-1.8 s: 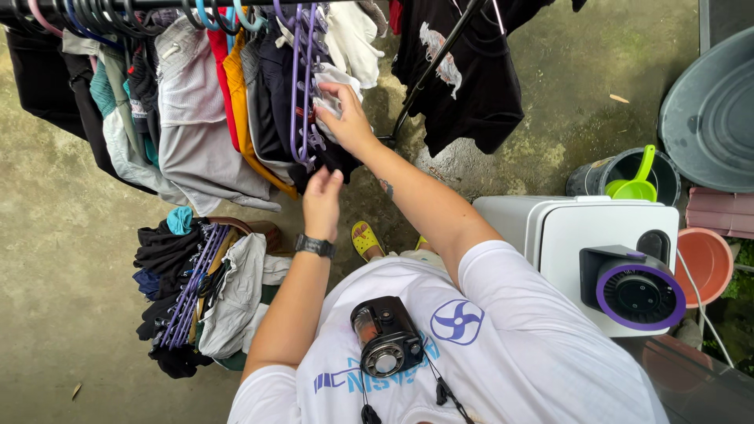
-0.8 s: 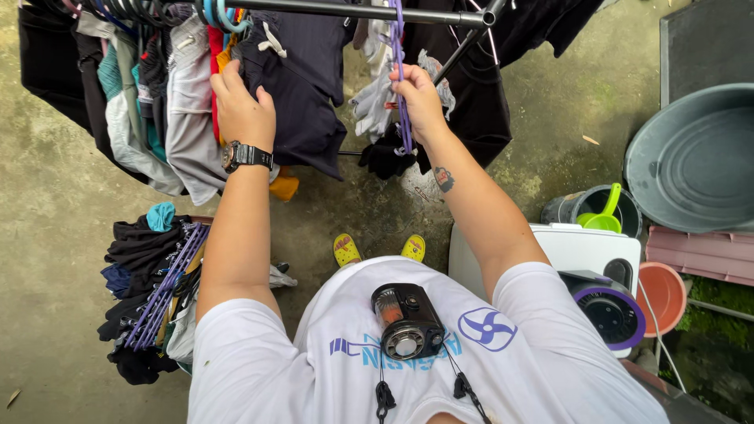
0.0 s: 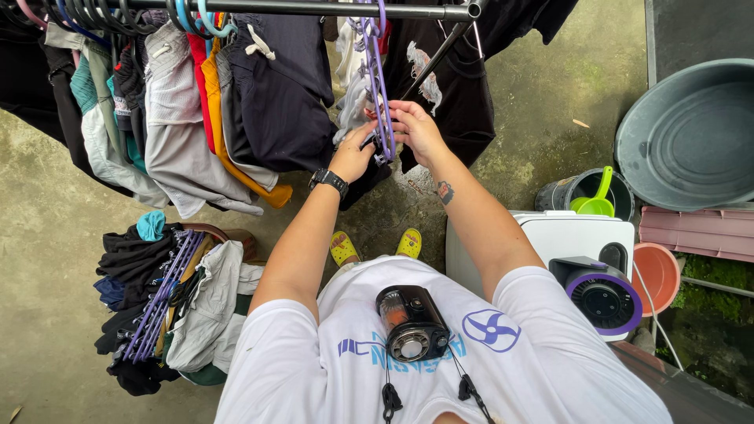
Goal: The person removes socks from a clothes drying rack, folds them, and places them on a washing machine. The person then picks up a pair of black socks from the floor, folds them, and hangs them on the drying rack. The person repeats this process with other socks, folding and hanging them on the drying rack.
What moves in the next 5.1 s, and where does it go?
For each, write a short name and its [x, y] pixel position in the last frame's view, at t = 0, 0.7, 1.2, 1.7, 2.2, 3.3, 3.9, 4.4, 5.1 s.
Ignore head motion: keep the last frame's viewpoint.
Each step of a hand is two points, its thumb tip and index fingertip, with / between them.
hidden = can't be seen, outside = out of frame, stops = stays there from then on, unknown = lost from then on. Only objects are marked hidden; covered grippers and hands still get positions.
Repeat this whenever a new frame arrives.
purple clip hanger: [377, 80] [341, 51] [339, 51] [712, 380] stops
white sock with thin stripes: [353, 115] [329, 84] [324, 75] [235, 148] [570, 368] outside outside outside outside
left hand: [370, 144]/[369, 119] [354, 112]/[349, 100] [346, 115]/[342, 109] [296, 106]/[281, 83] [463, 207]/[462, 202] [606, 385]/[622, 395] [588, 386]/[600, 398] [582, 377]/[593, 387] [587, 378]/[599, 379]
right hand: [399, 110]/[392, 106] [366, 80]/[355, 86] [348, 100]/[349, 89] [407, 115]/[411, 102] [502, 231]/[502, 226] [645, 382]/[630, 369] [650, 383]/[634, 370] [643, 389]/[635, 379] [649, 409]/[648, 380]

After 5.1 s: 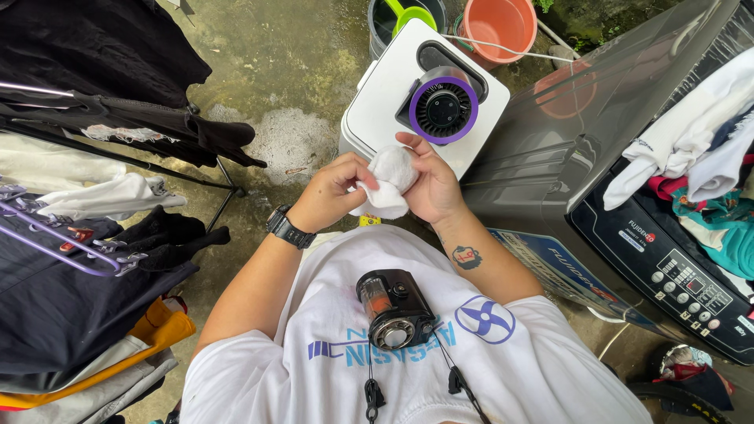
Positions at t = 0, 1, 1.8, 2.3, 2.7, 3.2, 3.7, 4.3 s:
white sock with thin stripes: [389, 183] [296, 151] [332, 190] [339, 196] [329, 184] [333, 206] [329, 187] [330, 180]
left hand: [368, 192]/[370, 183] [191, 142]/[192, 141] [337, 185]/[337, 174] [327, 189]/[328, 180] [331, 200]/[319, 198] [320, 193]/[310, 190] [310, 185]/[305, 194] [338, 203]/[328, 204]
right hand: [416, 159]/[402, 138] [376, 131]/[357, 135] [348, 161]/[340, 156] [347, 172]/[339, 174] [345, 179]/[339, 180] [340, 196]/[335, 183] [322, 205]/[322, 190] [334, 171]/[333, 164]

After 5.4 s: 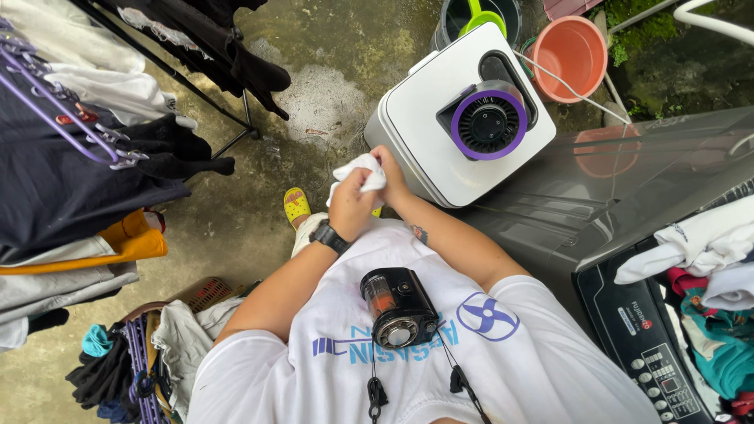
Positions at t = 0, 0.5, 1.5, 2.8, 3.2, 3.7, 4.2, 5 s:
white sock with thin stripes: [363, 177] [360, 156] [379, 110] [359, 118] [359, 116] [356, 107] [378, 115] [492, 67]
left hand: [371, 181]/[368, 174] [358, 145]/[356, 140] [385, 111]/[383, 98] [370, 93]/[365, 86] [371, 101]/[359, 93] [353, 91]/[345, 83] [378, 121]/[388, 83] [439, 134]/[445, 86]
right hand: [364, 167]/[368, 157] [367, 154]/[371, 148] [395, 97]/[397, 86] [388, 93]/[390, 88] [389, 88]/[389, 82] [377, 99]/[378, 88] [403, 90]/[397, 80] [522, 33]/[527, 7]

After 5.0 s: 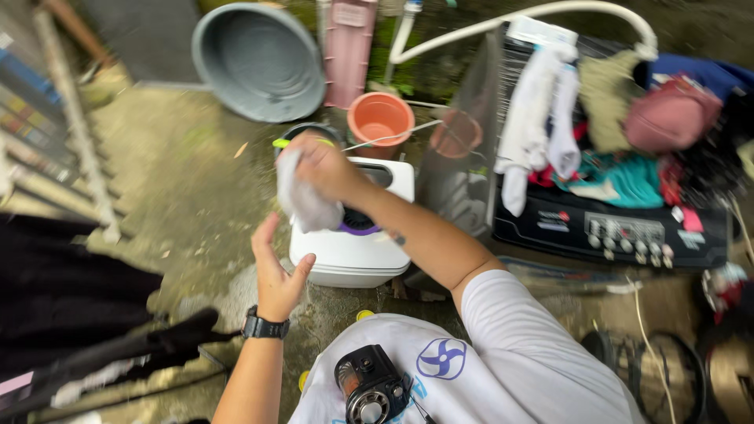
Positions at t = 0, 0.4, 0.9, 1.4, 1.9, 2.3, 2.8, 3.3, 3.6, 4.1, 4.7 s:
white sock with thin stripes: [304, 191] [397, 131] [479, 119] [484, 101] [510, 135] stops
left hand: [311, 253]/[288, 225] [414, 76]/[418, 69] [520, 108]/[511, 72] [517, 91]/[526, 58] [449, 166]/[446, 145] [410, 264]/[408, 253] outside outside outside outside outside
right hand: [305, 159]/[293, 147] [388, 193]/[391, 161] [478, 174]/[520, 145] [509, 201]/[516, 184] [470, 238]/[466, 231] [373, 301]/[359, 292] [287, 361]/[268, 354] outside outside outside outside

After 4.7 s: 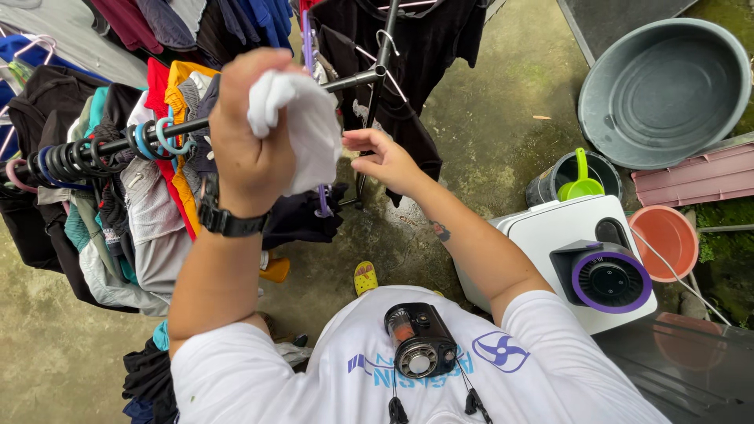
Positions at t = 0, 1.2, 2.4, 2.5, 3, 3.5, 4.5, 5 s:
white sock with black markings: [297, 127] [512, 152] [481, 253] [468, 258] [478, 255] [466, 262] [460, 269] [461, 241]
left hand: [274, 100]/[274, 64] [472, 32]/[472, 25] [507, 261]/[501, 245] [499, 252]/[496, 241] [500, 277]/[496, 266] [498, 261]/[490, 252] [495, 269]/[507, 260] [480, 239]/[493, 240]
right hand: [357, 163]/[351, 137] [630, 238]/[619, 231] [536, 263]/[537, 254] [516, 268]/[518, 256] [499, 272]/[503, 260] [543, 304]/[567, 266] outside outside/[702, 414]

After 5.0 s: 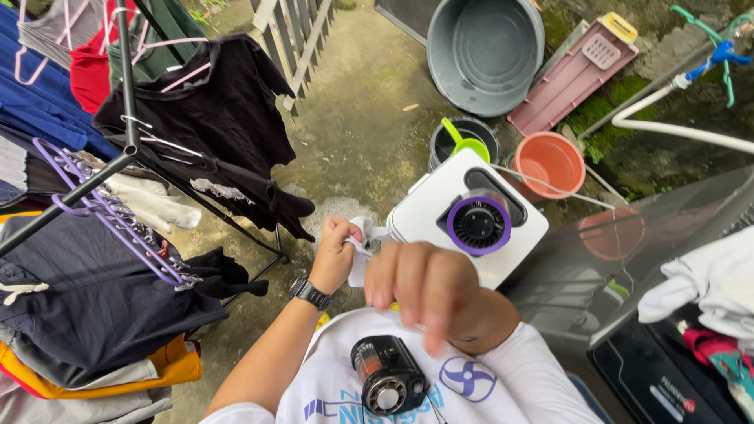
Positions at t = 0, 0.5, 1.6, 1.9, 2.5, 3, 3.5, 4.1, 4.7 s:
white sock with black markings: [360, 247] [339, 189] [344, 172] [345, 168] [362, 205] [354, 229] [354, 228] [356, 232] [362, 232]
left hand: [348, 243]/[357, 238] [333, 188]/[317, 174] [334, 161]/[332, 152] [382, 185]/[381, 175] [355, 181]/[350, 177] [364, 211]/[358, 208] [368, 214]/[364, 209] [370, 222]/[362, 222] [365, 222]/[358, 215]
right hand: [439, 345]/[432, 329] [345, 195]/[357, 192] [366, 186]/[365, 182] [387, 204]/[390, 179] [366, 223]/[367, 218] [373, 216]/[376, 208] [371, 218]/[376, 215] [373, 218]/[373, 215] [375, 227]/[370, 216]

